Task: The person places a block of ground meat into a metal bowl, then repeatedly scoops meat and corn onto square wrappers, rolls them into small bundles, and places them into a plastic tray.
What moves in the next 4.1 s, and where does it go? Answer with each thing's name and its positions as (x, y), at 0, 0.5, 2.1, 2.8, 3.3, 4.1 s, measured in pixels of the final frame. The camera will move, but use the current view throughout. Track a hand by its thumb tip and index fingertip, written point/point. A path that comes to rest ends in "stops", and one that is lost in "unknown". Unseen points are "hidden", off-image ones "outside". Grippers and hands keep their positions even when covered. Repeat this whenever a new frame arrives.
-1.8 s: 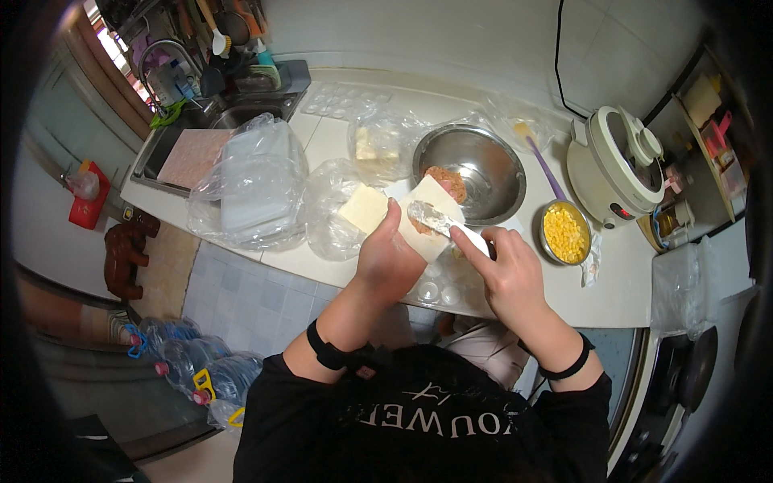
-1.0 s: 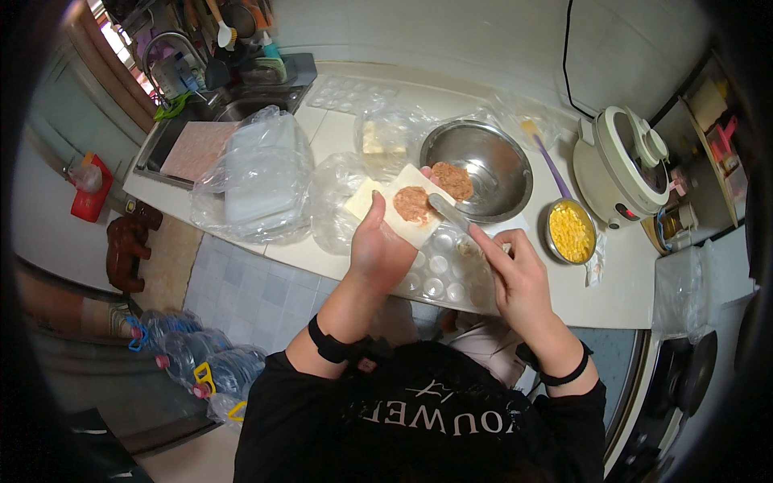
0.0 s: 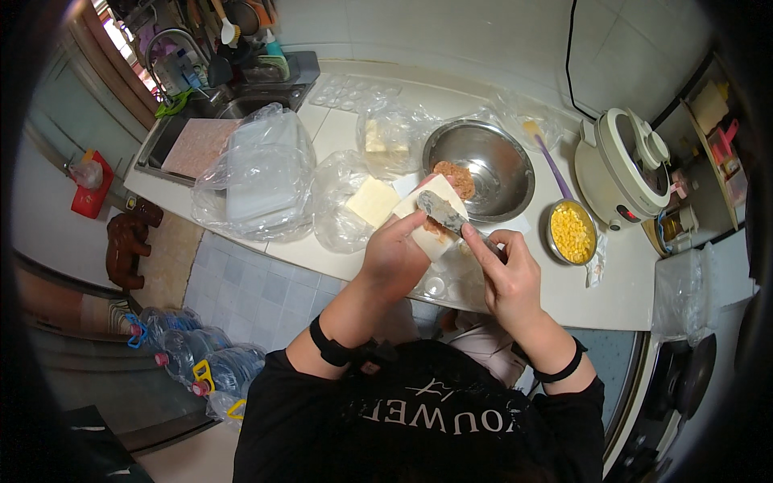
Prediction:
table knife with dark handle: (460, 226) (479, 213) (483, 185) (488, 180) (466, 227) (490, 224)
square wrapper with meat filling: (434, 217) (436, 219) (401, 208) (400, 205) (419, 202) (391, 204)
left hand: (422, 210)/(441, 179) (423, 213)/(444, 178) (378, 189)/(406, 185) (377, 186)/(406, 180) (385, 185)/(425, 174) (358, 194)/(395, 176)
right hand: (491, 262)/(465, 227) (507, 260)/(487, 218) (484, 201)/(477, 197) (499, 200)/(484, 196) (497, 264)/(471, 234) (513, 255)/(501, 237)

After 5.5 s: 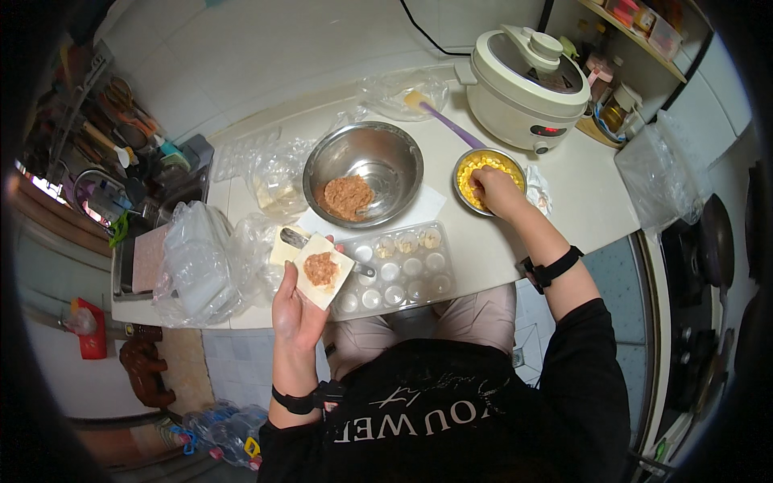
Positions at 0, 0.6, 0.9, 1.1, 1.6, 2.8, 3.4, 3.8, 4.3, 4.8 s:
table knife with dark handle: (343, 258) (343, 258) (343, 258) (343, 258) (343, 258) (340, 277) (349, 235) (347, 233) (336, 251) (323, 282)
square wrapper with meat filling: hidden (325, 269) (349, 263) (346, 272) (342, 278) (321, 265) (317, 269) (357, 289) (347, 281) (335, 283)
pinch of corn kernels: hidden (488, 170) (386, 245) (343, 271) (330, 279) (315, 262) (315, 266) (359, 284) hidden hidden
right hand: (478, 191)/(477, 186) (483, 175)/(485, 172) (395, 247)/(391, 237) (353, 270)/(343, 262) (337, 270)/(324, 259) (409, 285)/(358, 268) (400, 254)/(377, 247) (360, 261)/(366, 260) (351, 277)/(354, 270) (363, 284)/(363, 283)

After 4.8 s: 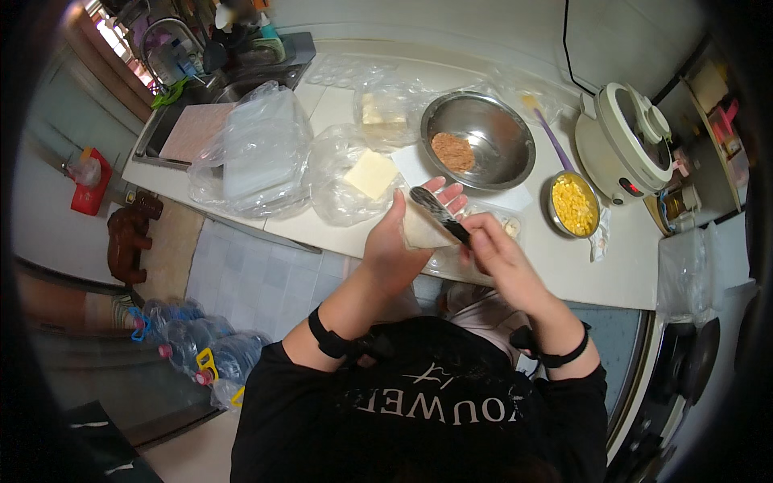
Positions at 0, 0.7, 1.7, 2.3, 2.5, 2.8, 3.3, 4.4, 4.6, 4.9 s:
table knife with dark handle: (444, 216) (455, 237) (451, 248) (454, 245) (453, 247) (455, 250) (451, 241) (465, 247) (462, 249) (460, 253)
square wrapper with meat filling: (425, 226) (422, 223) (431, 226) (429, 223) (429, 225) (434, 225) (429, 217) (410, 217) stops
left hand: (398, 186)/(440, 180) (396, 179)/(445, 170) (364, 218)/(457, 161) (407, 174)/(456, 166) (402, 175)/(459, 173) (424, 179)/(476, 176) (415, 179)/(448, 160) (393, 178)/(425, 161) (396, 182)/(425, 171) (407, 186)/(433, 181)
right hand: (466, 238)/(460, 237) (483, 243)/(488, 260) (484, 266)/(467, 237) (488, 267)/(462, 233) (487, 269)/(461, 236) (488, 268)/(465, 238) (483, 263)/(455, 228) (494, 273)/(473, 237) (488, 273)/(470, 243) (490, 281)/(465, 244)

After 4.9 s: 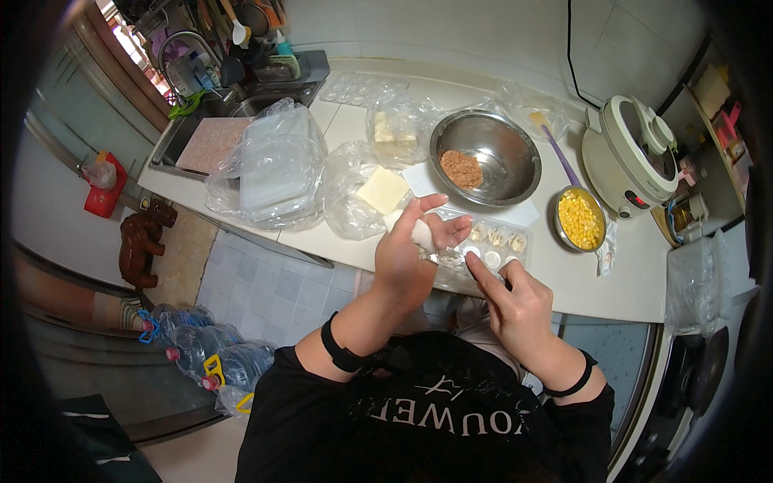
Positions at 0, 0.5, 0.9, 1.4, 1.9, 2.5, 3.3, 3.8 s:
table knife with dark handle: (465, 266) (468, 264) (479, 252) (480, 233) (474, 238) (540, 232) (542, 251) (552, 253)
square wrapper with meat filling: (422, 234) (436, 240) (429, 221) (454, 218) (457, 229) stops
plain square wrapper: (383, 191) (383, 191) (383, 191) (383, 191) (383, 191) (383, 191) (386, 187) (362, 167)
left hand: (415, 201)/(440, 197) (424, 204)/(447, 209) (437, 218)/(433, 208) (450, 227)/(445, 218) (449, 236)/(439, 234) (439, 216)/(432, 220) (385, 199)/(381, 198) (334, 157)/(352, 150)
right hand: (494, 293)/(470, 257) (487, 279)/(474, 255) (495, 266)/(484, 244) (490, 244)/(488, 238) (487, 244)/(484, 243) (554, 248)/(551, 240) (551, 265)/(548, 258) (557, 266)/(554, 256)

